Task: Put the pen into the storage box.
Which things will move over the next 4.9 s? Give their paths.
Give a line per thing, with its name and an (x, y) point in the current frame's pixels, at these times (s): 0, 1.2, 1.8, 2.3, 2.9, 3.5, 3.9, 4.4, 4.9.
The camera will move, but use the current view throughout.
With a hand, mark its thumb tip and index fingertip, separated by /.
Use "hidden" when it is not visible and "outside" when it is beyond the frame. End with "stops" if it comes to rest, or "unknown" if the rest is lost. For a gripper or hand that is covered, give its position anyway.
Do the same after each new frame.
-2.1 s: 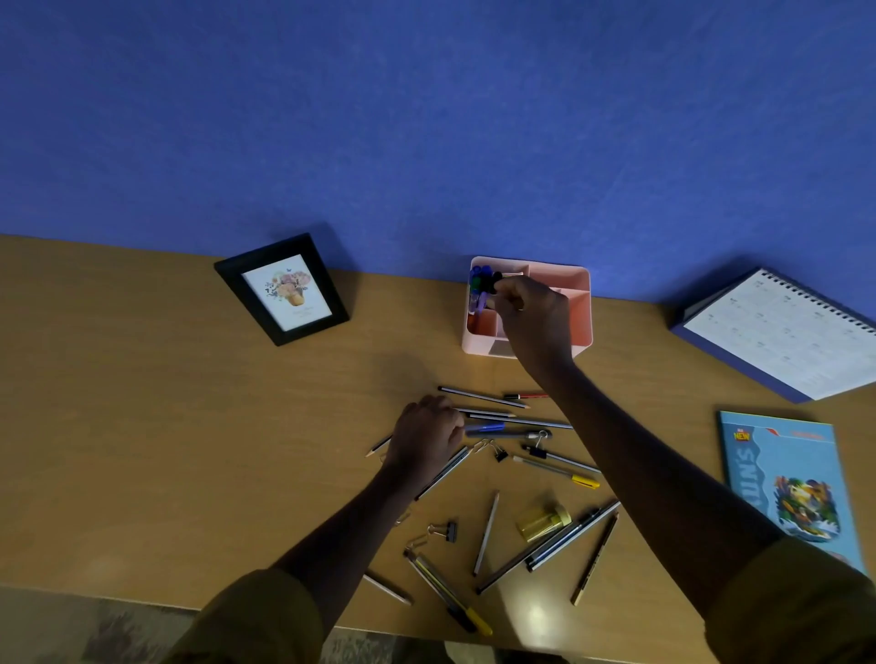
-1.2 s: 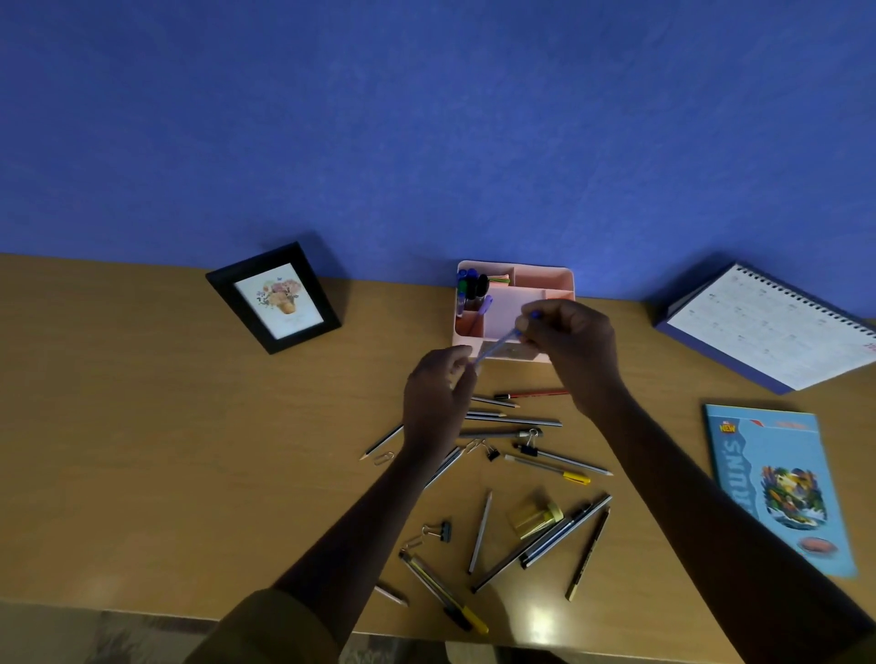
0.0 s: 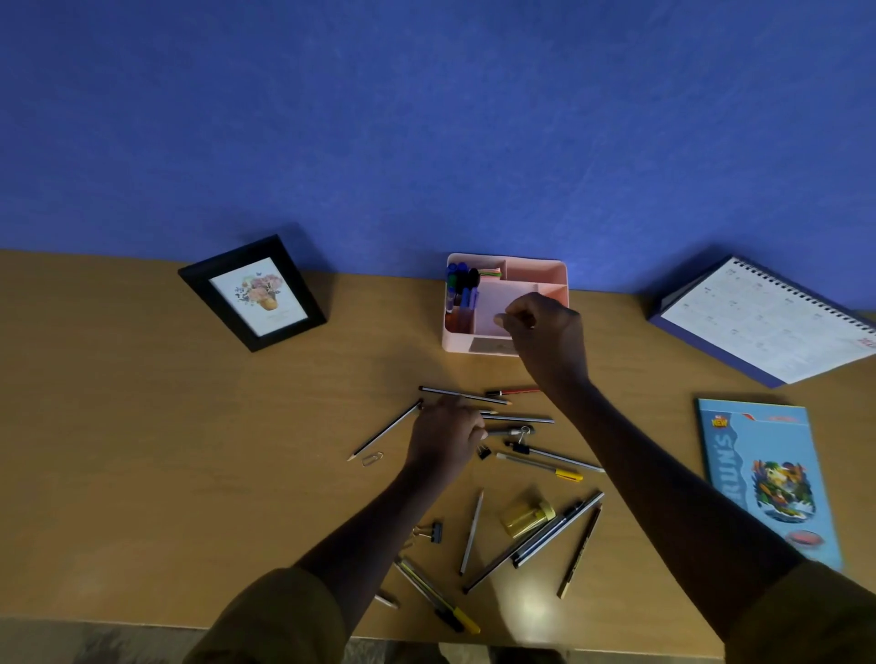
grey pen: (498, 431) (512, 372) (473, 301) hidden hidden hidden hidden hidden hidden
yellow-capped pen: (541, 465) (541, 465) (541, 465) (541, 465) (541, 465) (555, 483) (543, 410) (483, 296) (469, 303)
left hand: (486, 427)/(481, 423) (487, 386)/(482, 378) (430, 408)/(427, 407) (428, 410)/(426, 414) (515, 457)/(514, 450) (544, 480)/(545, 472) (532, 423)/(528, 418) (430, 407)/(434, 396) (401, 458)/(402, 450)
right hand: (502, 314)/(514, 313) (542, 366)/(541, 354) (485, 290)/(489, 284) (485, 306)/(489, 301) (557, 448)/(550, 446) (554, 491)/(559, 485) (550, 410)/(554, 398) (496, 281)/(500, 281) (469, 301)/(482, 302)

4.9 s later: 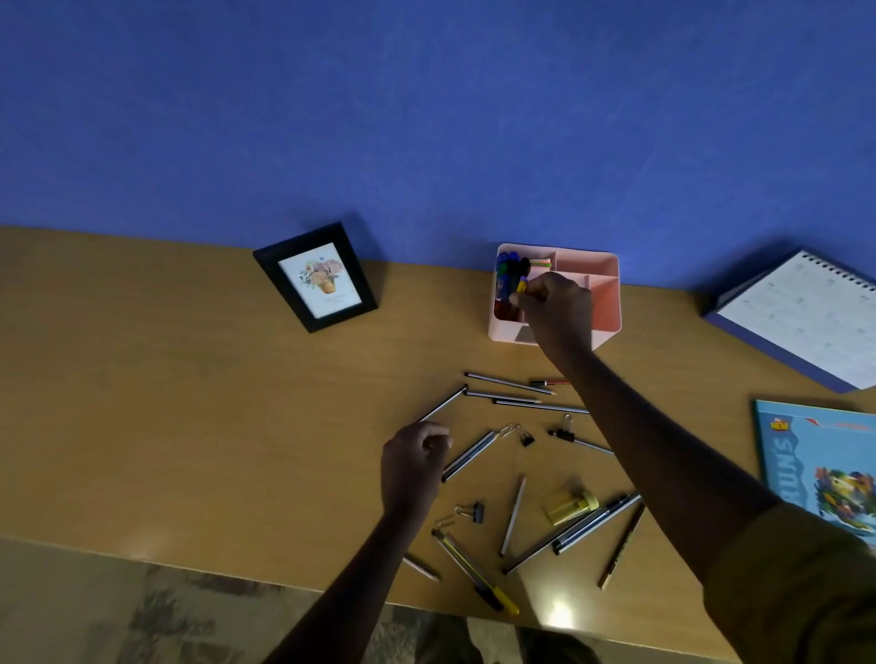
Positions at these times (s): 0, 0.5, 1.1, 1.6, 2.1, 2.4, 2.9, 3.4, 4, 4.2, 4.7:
black-capped clear pen: (468, 572) (468, 572) (480, 553) (483, 535) (488, 520) (488, 435) (509, 388) (507, 291) (515, 282) (516, 289) (514, 301)
yellow-capped pen: (482, 575) (482, 575) (499, 558) (502, 538) (504, 539) (504, 539) (504, 539) (509, 542) stops
left hand: (447, 438)/(449, 431) (476, 570)/(476, 553) (476, 575)/(480, 553) (476, 541)/(483, 538) (477, 521)/(481, 518) (478, 444)/(489, 440) (503, 404)/(498, 389) (512, 542)/(515, 515) (501, 536)/(501, 522) (497, 549)/(496, 539) (497, 547)/(499, 545)
right hand: (519, 290)/(532, 291) (534, 312)/(549, 310) (555, 378)/(562, 380) (573, 394)/(579, 394) (561, 411)/(562, 408) (532, 425)/(528, 406) (530, 363)/(529, 353) (528, 270)/(530, 267) (548, 249)/(547, 253) (529, 264)/(533, 265) (517, 279)/(525, 273)

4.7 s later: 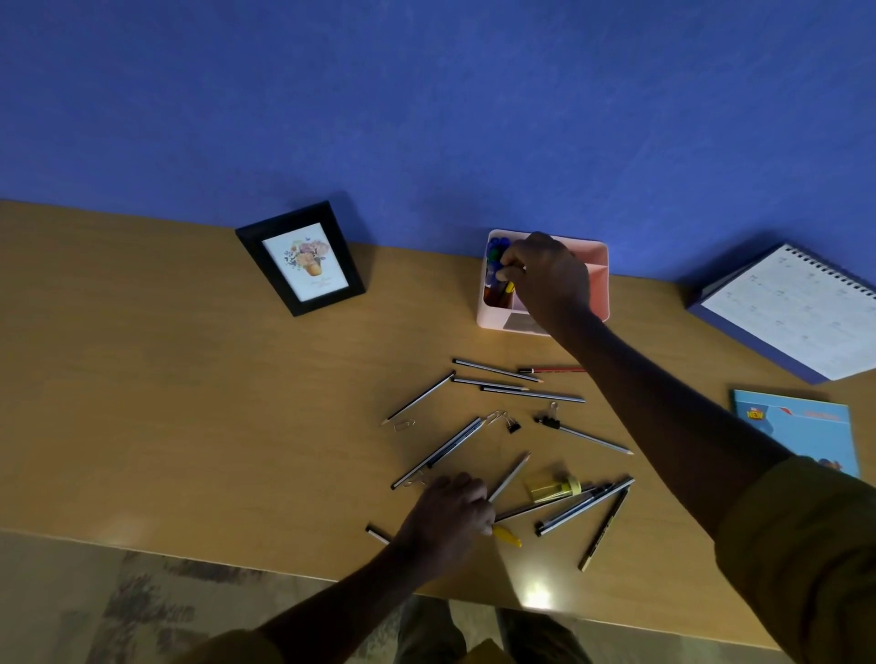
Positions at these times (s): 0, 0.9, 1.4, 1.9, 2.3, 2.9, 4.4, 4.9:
yellow-capped pen: (495, 530) (507, 368) (516, 268) (509, 287) stops
black-capped pen: (574, 507) (574, 507) (574, 507) (574, 507) (574, 507) (574, 507) (588, 506) (600, 497)
left hand: (482, 531)/(484, 530) (497, 374)/(501, 371) (505, 427)/(510, 426) (498, 436)/(502, 440) (496, 442)/(500, 446) (565, 516)/(561, 510) (574, 507)/(563, 501) (598, 528)/(587, 523)
right hand: (508, 265)/(516, 259) (518, 342)/(515, 335) (530, 234)/(537, 233) (505, 269)/(513, 269) (524, 270)/(532, 272) (601, 472)/(606, 469) (612, 527)/(606, 516) (629, 481)/(625, 484)

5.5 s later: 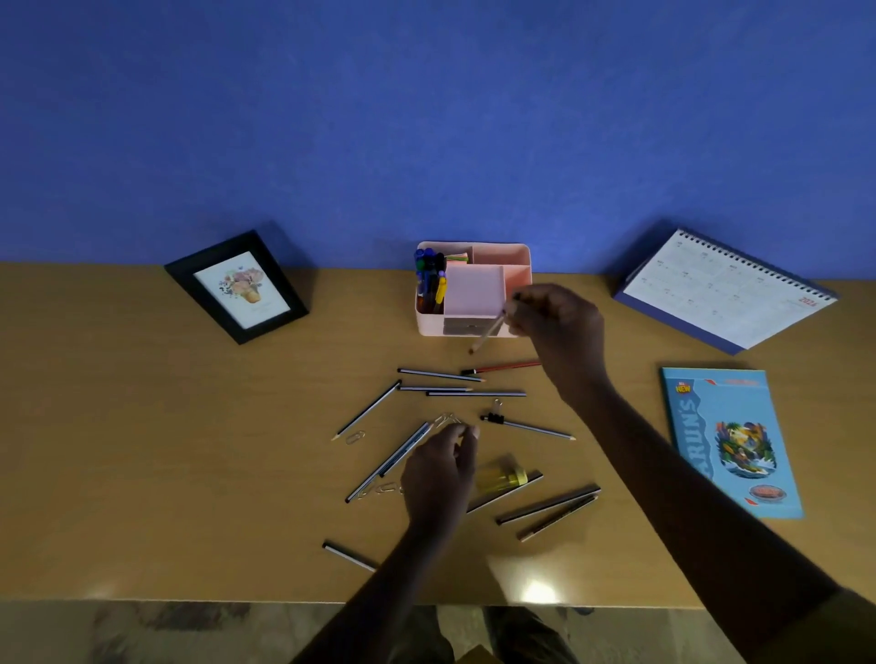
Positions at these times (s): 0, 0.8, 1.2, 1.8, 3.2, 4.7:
black-capped pen: (494, 324) (429, 294) (429, 293) hidden hidden hidden
striped pencil: (530, 427) (530, 427) (530, 427) (524, 429) (539, 366) (525, 267)
left hand: (469, 430)/(471, 432) (428, 434)/(433, 442) (428, 437)/(431, 446) (487, 437)/(485, 436) (530, 388)/(520, 371) (553, 458)/(548, 451)
right hand: (515, 306)/(514, 299) (433, 280)/(438, 274) (446, 277)/(455, 267) (562, 443)/(559, 432) (578, 338)/(577, 327) (556, 360)/(561, 349)

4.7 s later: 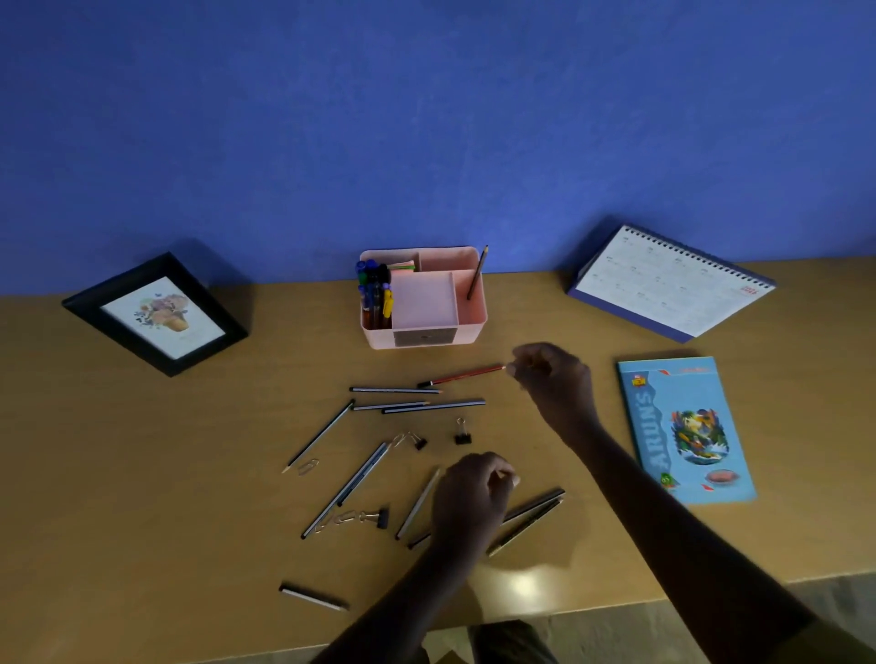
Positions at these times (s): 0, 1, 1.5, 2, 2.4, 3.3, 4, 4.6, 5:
dark patterned pencil: (526, 527) (553, 502) (543, 433) (479, 279) (467, 290) (476, 274) (462, 311) stops
striped pencil: (527, 509) (527, 509) (527, 509) (542, 502) (537, 497) (508, 390) (490, 326) (496, 263) (474, 271)
left hand: (515, 471)/(511, 463) (545, 533)/(540, 531) (541, 465)/(526, 447) (535, 509)/(532, 486) (520, 521)/(522, 506) (508, 399)/(506, 394) (471, 389)/(465, 385) (479, 511)/(458, 488) (471, 515)/(461, 493)
right hand: (512, 368)/(517, 357) (574, 483)/(572, 482) (562, 397)/(559, 396) (495, 262)/(492, 264) (466, 253)/(461, 261) (495, 269)/(496, 268) (518, 279)/(515, 278) (520, 223)/(519, 216) (493, 245)/(490, 243)

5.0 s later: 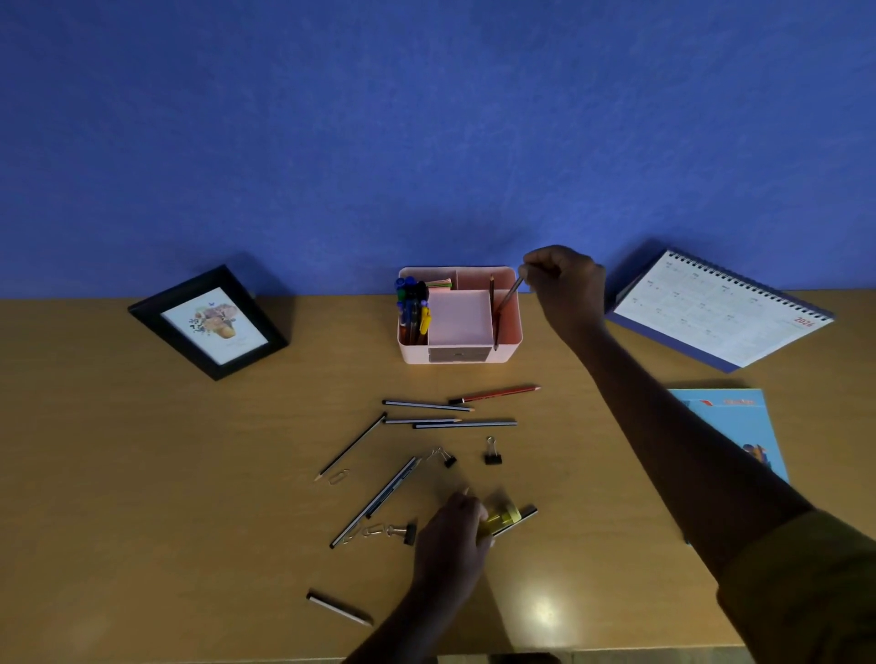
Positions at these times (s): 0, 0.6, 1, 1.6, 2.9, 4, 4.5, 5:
dark patterned pencil: (497, 331) (497, 331) (493, 337) (511, 304) (509, 309) (509, 309) hidden hidden
striped pencil: (504, 528) (504, 528) (504, 528) (504, 528) (506, 536) (517, 516) (537, 303) (508, 305)
left hand: (498, 538)/(488, 515) (497, 529)/(488, 507) (497, 527)/(490, 504) (497, 529)/(488, 507) (497, 547)/(490, 541) (503, 533)/(499, 522) (393, 487)/(390, 472) (382, 491)/(379, 476)
right hand: (532, 267)/(528, 265) (535, 290)/(558, 259) (493, 354)/(489, 337) (536, 275)/(530, 280) (535, 532)/(528, 521) (549, 495)/(546, 479) (581, 276)/(581, 263) (525, 264)/(520, 260)

